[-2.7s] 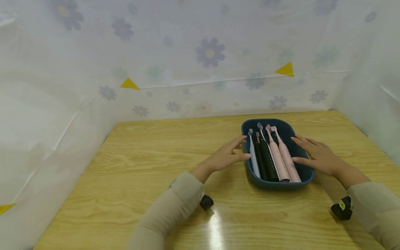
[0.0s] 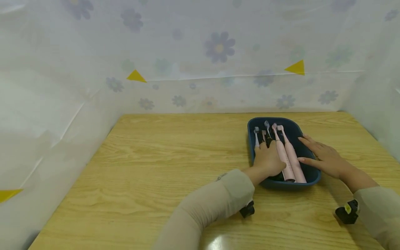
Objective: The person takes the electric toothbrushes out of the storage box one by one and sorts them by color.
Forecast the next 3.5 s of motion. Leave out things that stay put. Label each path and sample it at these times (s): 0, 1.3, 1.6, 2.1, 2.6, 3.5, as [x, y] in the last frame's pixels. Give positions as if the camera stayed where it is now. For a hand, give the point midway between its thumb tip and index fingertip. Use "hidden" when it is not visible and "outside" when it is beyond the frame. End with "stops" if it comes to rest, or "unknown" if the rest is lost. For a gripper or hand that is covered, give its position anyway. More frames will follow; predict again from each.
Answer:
black electric toothbrush: [273, 154] [269, 150] [269, 147] [266, 140] [260, 137] [246, 130]
left hand: [282, 152] [281, 149] [280, 146] [273, 139] [266, 133] [247, 128]

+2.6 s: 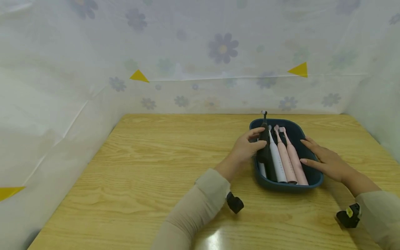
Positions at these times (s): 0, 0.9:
black electric toothbrush: [263, 138] [248, 131]
left hand: [268, 135] [249, 129]

